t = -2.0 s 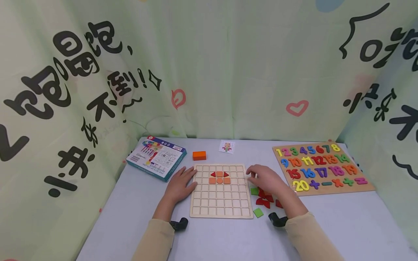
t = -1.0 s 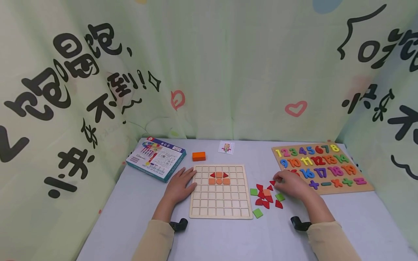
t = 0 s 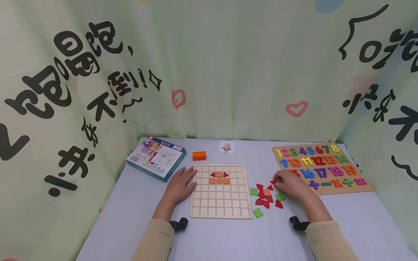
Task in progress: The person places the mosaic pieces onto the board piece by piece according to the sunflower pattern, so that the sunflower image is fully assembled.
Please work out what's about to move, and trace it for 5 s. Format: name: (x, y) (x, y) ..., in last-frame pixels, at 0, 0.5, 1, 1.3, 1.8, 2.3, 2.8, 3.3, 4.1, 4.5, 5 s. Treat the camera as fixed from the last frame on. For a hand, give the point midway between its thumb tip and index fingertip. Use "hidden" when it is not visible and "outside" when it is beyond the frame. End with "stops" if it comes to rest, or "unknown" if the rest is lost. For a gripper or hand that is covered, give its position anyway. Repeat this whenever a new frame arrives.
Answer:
small red triangle tile: (273, 182) (269, 179) (246, 179) (231, 181) (216, 186) (213, 187) stops
right hand: (277, 183) (273, 180) (251, 180) (237, 182) (222, 186) (219, 187) (218, 187) (232, 181) (270, 185) (271, 191) (272, 189)

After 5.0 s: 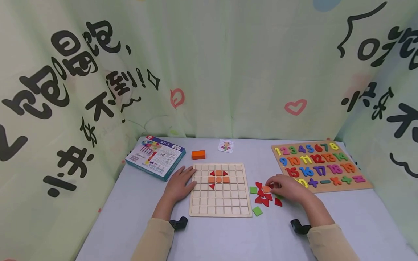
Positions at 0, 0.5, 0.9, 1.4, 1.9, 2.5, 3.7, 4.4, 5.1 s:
orange square tile: (266, 189) (266, 188) (261, 184) (241, 183) (223, 186) (219, 186) stops
right hand: (271, 188) (270, 188) (266, 184) (247, 183) (230, 184) (226, 186) (261, 178) (275, 185) (275, 185)

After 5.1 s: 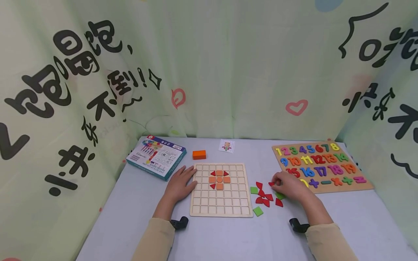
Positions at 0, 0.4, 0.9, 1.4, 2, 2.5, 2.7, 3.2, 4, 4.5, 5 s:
small red triangle tile: (272, 184) (266, 180) (254, 180) (241, 182) (229, 184) stops
right hand: (276, 185) (270, 182) (259, 182) (246, 183) (234, 185) (232, 187) (232, 187) (244, 180) (258, 188) (258, 189) (254, 188)

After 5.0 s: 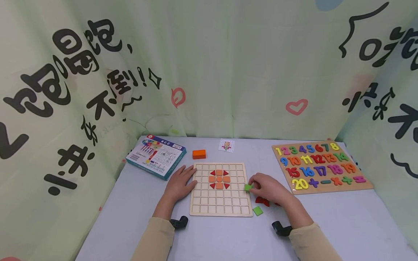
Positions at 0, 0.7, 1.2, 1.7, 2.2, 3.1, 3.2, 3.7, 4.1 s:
green square tile: (248, 188) (227, 190) (220, 193) stops
right hand: (253, 187) (234, 190) (226, 193) (226, 193) (232, 191) (282, 189) (284, 192) stops

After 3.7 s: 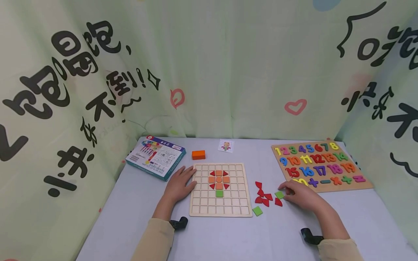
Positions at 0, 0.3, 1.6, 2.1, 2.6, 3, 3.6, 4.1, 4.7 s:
green square tile: (280, 194) (279, 194) (252, 192) (234, 197) (221, 201) stops
right hand: (284, 193) (284, 193) (259, 192) (241, 197) (228, 201) (227, 201) (230, 199) (253, 196) (260, 205)

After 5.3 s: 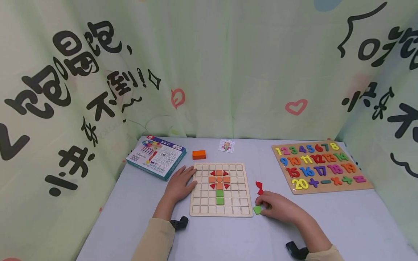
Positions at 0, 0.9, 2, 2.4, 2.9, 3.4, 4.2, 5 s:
green square tile: (257, 210) (240, 204) (221, 209) stops
right hand: (262, 208) (244, 203) (227, 208) (226, 207) (244, 198) (261, 199) (264, 200) (265, 203)

